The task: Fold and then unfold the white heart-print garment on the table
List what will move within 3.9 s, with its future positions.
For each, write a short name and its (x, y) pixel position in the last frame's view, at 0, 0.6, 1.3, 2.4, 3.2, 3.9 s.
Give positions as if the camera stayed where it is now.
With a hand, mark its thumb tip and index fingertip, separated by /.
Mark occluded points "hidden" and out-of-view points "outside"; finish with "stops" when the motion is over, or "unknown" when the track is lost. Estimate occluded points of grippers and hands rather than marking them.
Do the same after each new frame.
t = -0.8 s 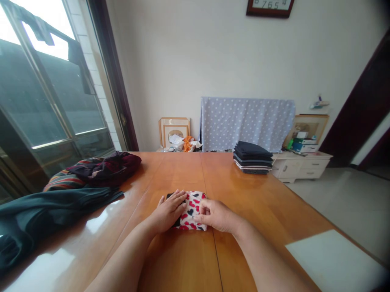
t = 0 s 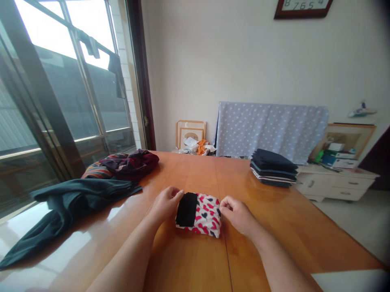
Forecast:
white heart-print garment: (199, 214) (202, 209) (208, 215) (205, 215) (203, 214) (206, 217)
left hand: (184, 191)/(181, 196) (202, 236)/(203, 207) (197, 193)/(199, 202) (191, 191)/(190, 197) (187, 199)/(185, 194) (203, 208)/(202, 196)
right hand: (222, 209)/(221, 212) (212, 217)/(206, 208) (223, 196)/(216, 201) (218, 213)/(215, 204) (219, 215)/(216, 205) (211, 203)/(207, 194)

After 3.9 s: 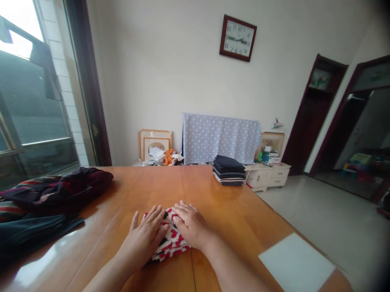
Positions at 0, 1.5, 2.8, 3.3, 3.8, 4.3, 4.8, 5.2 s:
white heart-print garment: (171, 236) (167, 234) (166, 241) (183, 229) (193, 227) (185, 228) stops
left hand: (167, 227)/(167, 212) (143, 216)/(144, 218) (161, 221)/(167, 208) (152, 217)/(149, 216) (164, 225)/(158, 223) (152, 227)/(151, 212) (145, 219)/(139, 217) (146, 220)/(141, 219)
right hand: (176, 218)/(171, 209) (186, 214)/(184, 215) (174, 218)/(171, 217) (206, 206)/(204, 201) (218, 207)/(220, 201) (214, 211)/(215, 198) (216, 214)/(221, 218) (210, 219)/(214, 220)

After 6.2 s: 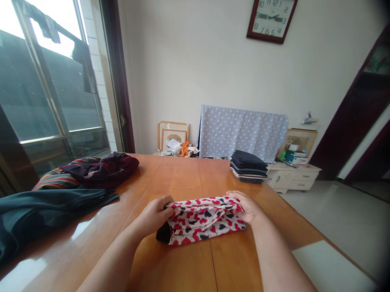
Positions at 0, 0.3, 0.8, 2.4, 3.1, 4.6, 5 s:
white heart-print garment: (202, 220) (199, 217) (195, 215) (182, 215) (182, 214) (191, 223) (185, 228)
left hand: (175, 210)/(174, 214) (170, 191)/(169, 192) (171, 194)/(163, 206) (157, 198)/(149, 191) (157, 203)/(154, 195) (161, 205)/(163, 199) (163, 202)/(164, 198)
right hand: (230, 195)/(228, 193) (228, 188)/(227, 184) (222, 191)/(220, 191) (210, 211)/(211, 201) (148, 267)/(160, 234) (164, 212)/(166, 213) (175, 216)/(177, 213)

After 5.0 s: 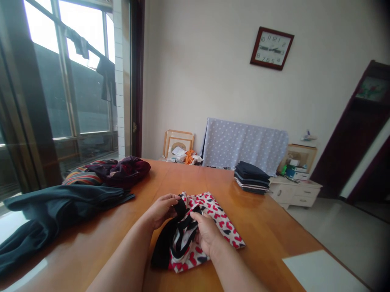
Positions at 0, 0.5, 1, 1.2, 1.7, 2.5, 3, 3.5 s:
white heart-print garment: (198, 227) (187, 231) (218, 228) (223, 228) (217, 236) (196, 209) (190, 209) (192, 208)
left hand: (180, 202)/(179, 199) (178, 199)/(176, 198) (176, 200)/(173, 196) (179, 201)/(171, 195) (183, 219)/(183, 216) (171, 226)/(170, 223) (171, 215)/(165, 218) (182, 211)/(178, 213)
right hand: (189, 216)/(191, 214) (211, 212)/(213, 213) unknown

